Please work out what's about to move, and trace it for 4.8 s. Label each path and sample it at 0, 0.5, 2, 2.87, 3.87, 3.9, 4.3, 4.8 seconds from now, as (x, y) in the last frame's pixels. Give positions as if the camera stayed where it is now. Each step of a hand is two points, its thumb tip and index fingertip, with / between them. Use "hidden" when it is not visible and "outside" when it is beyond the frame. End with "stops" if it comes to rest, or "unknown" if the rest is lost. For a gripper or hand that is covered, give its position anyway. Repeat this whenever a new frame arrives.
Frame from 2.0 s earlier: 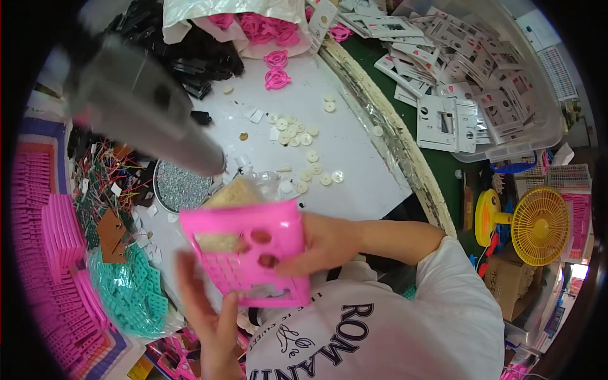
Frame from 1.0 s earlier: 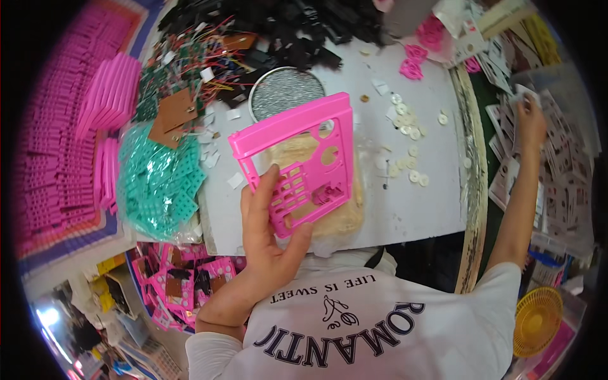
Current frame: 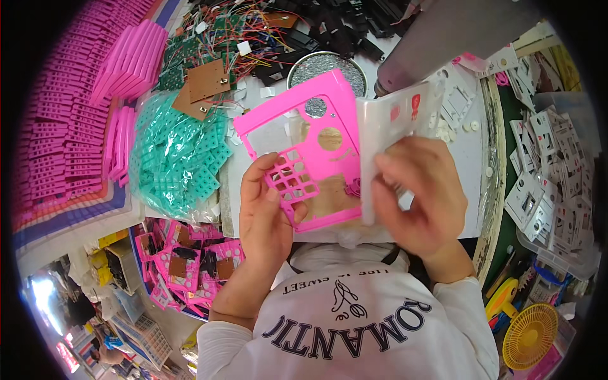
pink plastic toy panel frame: (306, 155) (315, 143) (292, 155) (348, 173) (327, 142) (326, 141) (347, 102) (343, 175)
white printed faceplate: (399, 142) (302, 183) (288, 174) (341, 193) (319, 155) (319, 153) (340, 118) (340, 144)
left hand: (262, 187)/(273, 153) (251, 200)/(265, 164) (222, 138)/(247, 133) (282, 199)/(289, 204) (242, 117)/(269, 118) (242, 117)/(270, 118) (286, 137)/(287, 130) (290, 194)/(318, 169)
right hand: (367, 190)/(364, 163) (359, 166)/(384, 92) (336, 220)/(326, 172) (388, 175)/(374, 135) (371, 195)/(361, 138) (371, 195)/(361, 138) (382, 160)/(377, 117) (381, 190)/(374, 155)

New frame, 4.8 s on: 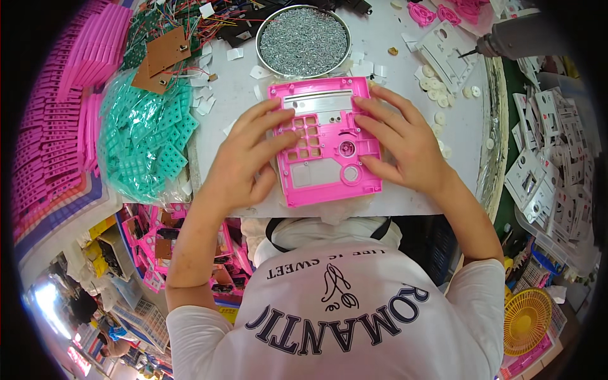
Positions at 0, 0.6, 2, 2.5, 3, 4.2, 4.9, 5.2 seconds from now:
grey electric screwdriver: (527, 36) (527, 36) (527, 36) (527, 36) outside (459, 150) (527, 97) (501, 43)
left hand: (264, 165)/(296, 135) (313, 186)/(327, 163) (302, 136)/(302, 128) (313, 40)/(302, 42) (320, 72)/(308, 69) (346, 181)/(345, 152) (261, 132)/(262, 123) (174, 115)/(170, 105)
right hand: (370, 158)/(361, 118) (443, 119)/(449, 114) (357, 143)/(362, 137) (362, 138)/(365, 116) outside (389, 164)/(389, 107) (510, 97)/(471, 12) (474, 43)/outside

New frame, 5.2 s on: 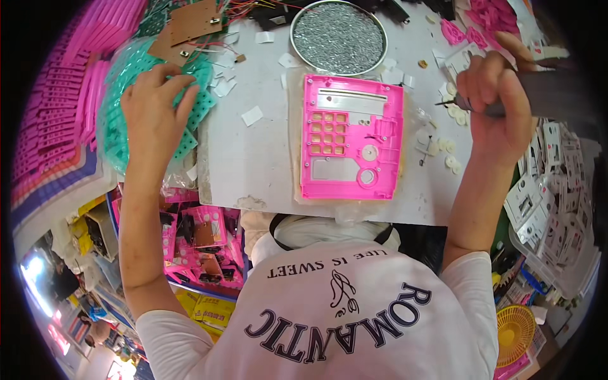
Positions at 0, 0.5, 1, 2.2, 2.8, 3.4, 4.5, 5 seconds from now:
teal rubber keypad: hidden (348, 171) (336, 191) (324, 135) (327, 137) stops
brown circuit board with wires: (195, 21) (195, 21) (195, 21) (195, 21) (195, 21) outside (353, 180) (287, 94)
left hand: (189, 91)/(186, 80) (323, 202)/(338, 187) (325, 190)/(325, 167) (265, 175)/(248, 138) (210, 118)/(199, 88) outside (289, 118)/(328, 134) (273, 120)/(285, 107)
right hand: (514, 83)/(495, 29) (391, 181)/(383, 145) (362, 190)/(358, 171) (332, 144)/(332, 115) (323, 209)/(322, 132) (327, 201)/(320, 131) (380, 159)/(346, 137) (352, 140)/(329, 95)

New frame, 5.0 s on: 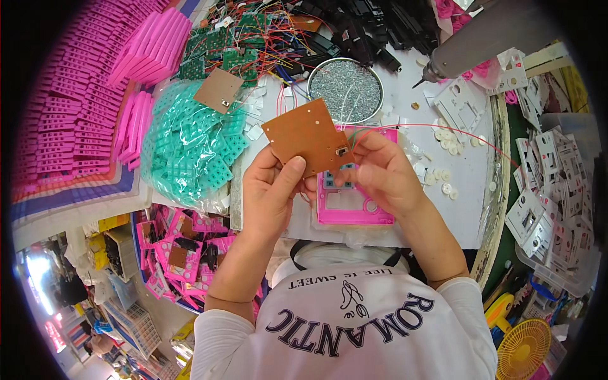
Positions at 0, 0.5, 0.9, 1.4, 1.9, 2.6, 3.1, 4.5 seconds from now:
grey electric screwdriver: (485, 40) (485, 40) (485, 40) (485, 40) (485, 40) (485, 40) (485, 40) (469, 131)
brown circuit board with wires: (305, 140) (294, 148) (294, 159) (326, 187) (368, 235) (343, 171) stops
left hand: (296, 158)/(304, 150) (291, 169)/(293, 152) (282, 169)/(293, 143) (307, 193)/(320, 172) (340, 241)/(348, 222) (334, 249)/(321, 191) (338, 232)/(335, 190) (360, 178)/(353, 175)
right hand: (353, 172)/(336, 139) (366, 143)/(351, 143) (344, 164)/(330, 162) (474, 228)/(477, 213) (384, 248)/(369, 205) (345, 161)/(343, 146) (360, 174)/(368, 142) (423, 136)/(410, 101)

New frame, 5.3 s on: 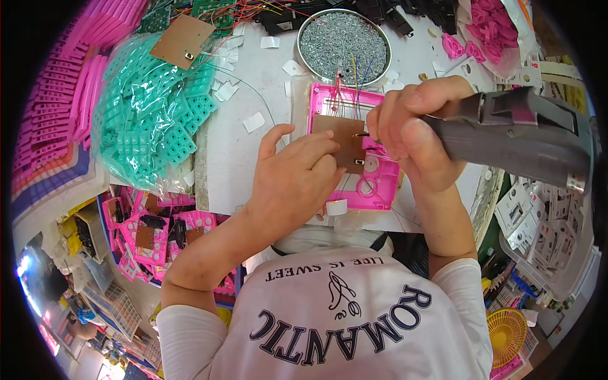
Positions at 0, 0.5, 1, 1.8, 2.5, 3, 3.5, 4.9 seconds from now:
grey electric screwdriver: (499, 133) (512, 145) (516, 171) (457, 231) (497, 194) (454, 95) (474, 69) (538, 80)
left hand: (335, 170)/(326, 173) (335, 168)/(332, 163) (354, 159)/(350, 149) (330, 50)/(324, 51) (326, 179)/(322, 168) (319, 184)/(320, 179) (322, 208)/(315, 197) (322, 172)/(323, 165)
right hand: (397, 123)/(407, 99) (407, 149)/(410, 106) (466, 195)/(452, 123) (326, 201)/(346, 183) (413, 242)/(404, 167) (322, 114)/(336, 89) (400, 116)/(407, 13) (340, 168)/(349, 162)

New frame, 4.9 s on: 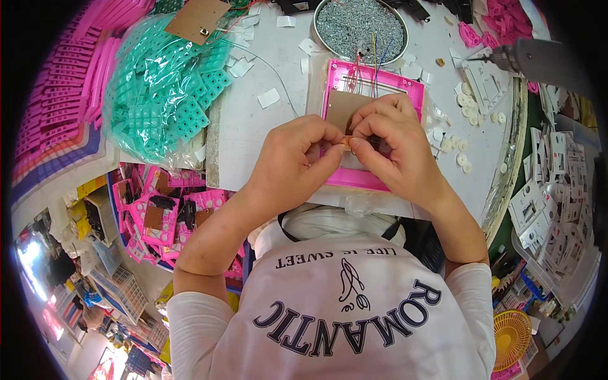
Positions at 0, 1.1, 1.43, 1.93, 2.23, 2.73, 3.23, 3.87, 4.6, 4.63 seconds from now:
left hand: (337, 150)/(338, 143) (331, 149)/(335, 145) (336, 154)/(338, 153) (338, 156)/(339, 149) (338, 156)/(339, 150) (327, 147)/(331, 145) (342, 153)/(342, 149) (353, 157)/(358, 154) (347, 150)/(346, 147) (346, 150)/(346, 147)
right hand: (356, 146)/(365, 140) (356, 148)/(365, 143) (356, 152)/(362, 145) (358, 157)/(363, 149) (358, 159)/(361, 150) (358, 156)/(363, 149) (364, 158)/(367, 147) (369, 157)/(375, 150) (355, 176)/(357, 164) (355, 176)/(357, 164)

